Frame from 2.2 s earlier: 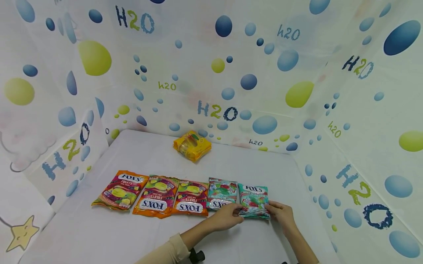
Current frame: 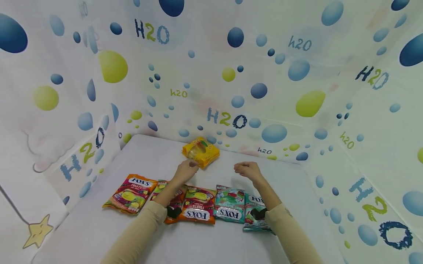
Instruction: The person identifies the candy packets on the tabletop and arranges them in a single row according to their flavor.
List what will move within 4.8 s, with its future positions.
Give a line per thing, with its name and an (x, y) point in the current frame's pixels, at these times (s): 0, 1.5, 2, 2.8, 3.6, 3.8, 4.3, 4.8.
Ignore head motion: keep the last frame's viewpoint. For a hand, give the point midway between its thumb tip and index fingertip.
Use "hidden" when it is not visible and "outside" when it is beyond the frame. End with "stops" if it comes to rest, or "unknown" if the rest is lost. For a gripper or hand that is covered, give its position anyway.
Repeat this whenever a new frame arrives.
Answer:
yellow candy packet: (201, 153) (201, 153) (201, 154) (202, 152) (209, 150) (211, 151) (218, 153) (224, 155)
left hand: (193, 165) (185, 157) (187, 160) (191, 155) (197, 152) (199, 153) (206, 155) (212, 155)
right hand: (230, 166) (212, 152) (210, 156) (209, 158) (216, 158) (218, 159) (225, 161) (232, 163)

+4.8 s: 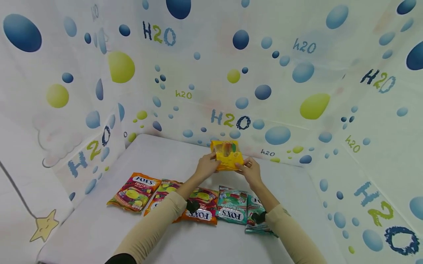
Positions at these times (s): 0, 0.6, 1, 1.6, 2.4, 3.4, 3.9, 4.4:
yellow candy packet: (227, 155) (236, 158) (240, 161) (249, 165) (261, 174) (273, 185) (280, 190) (287, 196)
left hand: (215, 156) (223, 159) (228, 162) (236, 167) (247, 175) (259, 185) (266, 190) (272, 198)
right hand: (234, 164) (244, 168) (249, 170) (258, 176) (271, 187) (283, 199) (290, 205) (297, 212)

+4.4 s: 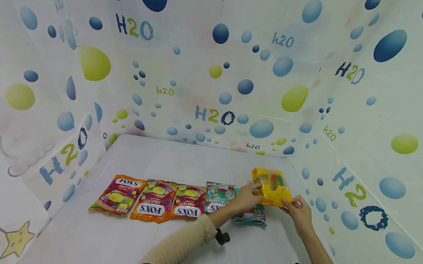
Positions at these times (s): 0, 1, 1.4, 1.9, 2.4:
yellow candy packet: (272, 187) (282, 198) (282, 200) (282, 201) (278, 201)
left hand: (258, 190) (269, 203) (270, 205) (268, 205) (256, 196)
right hand: (282, 201) (291, 212) (292, 213) (293, 211) (293, 200)

